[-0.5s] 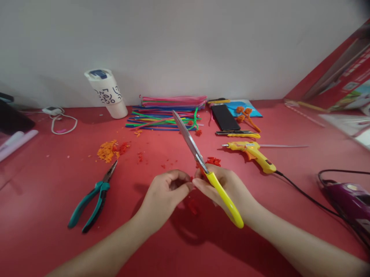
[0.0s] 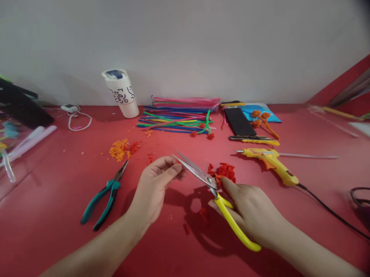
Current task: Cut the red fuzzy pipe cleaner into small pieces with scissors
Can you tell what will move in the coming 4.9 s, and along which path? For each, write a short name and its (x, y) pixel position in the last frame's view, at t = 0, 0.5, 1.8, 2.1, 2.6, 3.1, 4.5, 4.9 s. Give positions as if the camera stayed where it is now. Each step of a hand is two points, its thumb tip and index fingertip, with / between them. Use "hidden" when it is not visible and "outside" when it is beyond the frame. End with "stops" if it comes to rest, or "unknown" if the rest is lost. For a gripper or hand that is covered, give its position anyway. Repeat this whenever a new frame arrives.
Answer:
yellow-handled scissors: (215, 193) (213, 194) (215, 190) (230, 179) (229, 179) (216, 192) (212, 194) (216, 190)
short red pipe cleaner piece: (176, 160) (175, 159) (177, 161) (202, 183) (212, 197) (184, 168) (172, 160) (177, 161)
left hand: (181, 167)/(180, 167) (179, 166)/(179, 164) (179, 166)/(179, 166) (201, 186)/(202, 189) (213, 201)/(213, 202) (186, 173)/(184, 173) (176, 166)/(176, 165) (178, 166)/(178, 168)
right hand: (213, 198)/(225, 199) (213, 199)/(225, 202) (211, 196)/(229, 202) (214, 189)/(218, 196) (214, 196)/(220, 201) (212, 196)/(224, 196) (211, 201)/(225, 201) (212, 196)/(226, 199)

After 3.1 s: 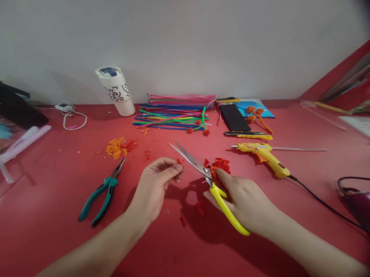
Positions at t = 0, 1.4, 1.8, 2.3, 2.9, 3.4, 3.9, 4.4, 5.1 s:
yellow-handled scissors: (211, 185) (207, 187) (210, 183) (227, 168) (215, 179) (210, 186) stops
short red pipe cleaner piece: (179, 162) (167, 155) (171, 156) (206, 188) (194, 175) (173, 158) (170, 155) stops
left hand: (181, 167)/(179, 168) (171, 160)/(171, 160) (173, 161)/(173, 163) (207, 192)/(209, 196) (196, 180)/(194, 182) (176, 163)/(175, 164) (173, 161)/(173, 162) stops
right hand: (207, 189)/(218, 189) (206, 193)/(220, 193) (207, 189)/(220, 191) (207, 183)/(210, 188) (206, 189)/(220, 190) (209, 191)/(221, 191) (209, 192)/(220, 193) (207, 192)/(218, 192) (207, 190)/(221, 195)

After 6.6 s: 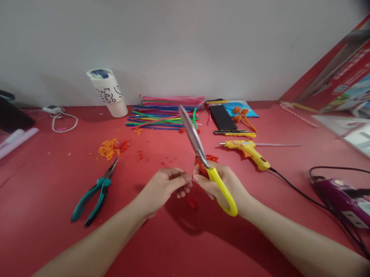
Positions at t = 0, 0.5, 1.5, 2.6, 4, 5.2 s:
yellow-handled scissors: (208, 167) (214, 152) (209, 165) (198, 180) (197, 181) (206, 170)
short red pipe cleaner piece: (175, 215) (175, 215) (189, 180) (165, 156) (160, 152) (186, 173)
left hand: (190, 176)/(190, 187) (163, 162)/(163, 163) (187, 183)/(186, 181) (168, 160)/(168, 162) (163, 157)/(165, 156) (188, 176)/(187, 178)
right hand: (196, 177)/(199, 179) (212, 162)/(217, 165) (200, 179)/(201, 181) (197, 184)/(206, 182) (198, 186)/(209, 185) (194, 180)/(205, 182)

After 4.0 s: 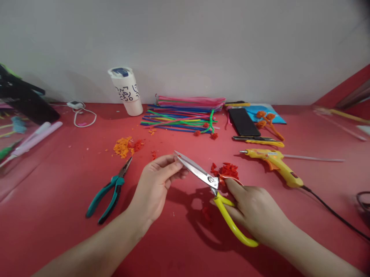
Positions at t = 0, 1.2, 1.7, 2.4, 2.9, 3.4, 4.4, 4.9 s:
yellow-handled scissors: (216, 192) (228, 182) (217, 193) (217, 193) (217, 192) (219, 185) (225, 188) (217, 189)
short red pipe cleaner piece: (177, 156) (204, 182) (180, 158) (180, 158) (180, 157) (186, 162) (198, 174) (181, 160)
left hand: (182, 163)/(184, 162) (208, 187)/(206, 189) (183, 164)/(183, 165) (183, 164)/(184, 164) (183, 163)/(184, 163) (188, 167)/(188, 168) (202, 181)/(200, 183) (182, 163)/(183, 163)

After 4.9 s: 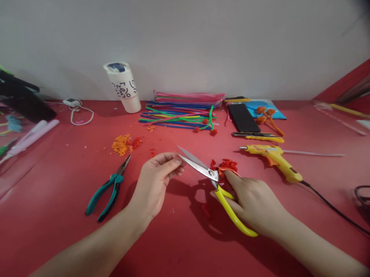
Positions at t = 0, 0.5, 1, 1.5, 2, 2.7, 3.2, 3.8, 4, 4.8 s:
yellow-handled scissors: (217, 185) (216, 188) (216, 188) (215, 188) (215, 189) (225, 180) (233, 173) (216, 184) (213, 187) (212, 189)
short red pipe cleaner piece: (180, 157) (178, 154) (177, 152) (177, 152) (177, 153) (210, 183) (213, 192) (182, 157) (176, 154) (174, 152)
left hand: (181, 160)/(182, 160) (181, 160)/(182, 160) (180, 160)/(182, 159) (180, 159)/(182, 157) (180, 158)/(181, 158) (209, 184)/(211, 189) (214, 193)/(213, 194) (183, 162)/(183, 162) (179, 159)/(180, 160) (178, 158)/(179, 159)
right hand: (214, 191)/(227, 189) (217, 192)/(229, 194) (218, 191)/(229, 194) stops

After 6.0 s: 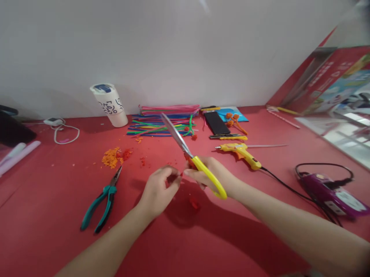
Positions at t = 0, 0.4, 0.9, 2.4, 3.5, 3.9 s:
yellow-handled scissors: (193, 158) (188, 166) hidden (219, 149) stops
short red pipe cleaner piece: (182, 175) (184, 182) hidden hidden hidden hidden
left hand: (179, 177)/(180, 179) (179, 184)/(182, 188) (164, 166)/(165, 161) (155, 136)/(148, 123) (125, 144)/(127, 149) unknown

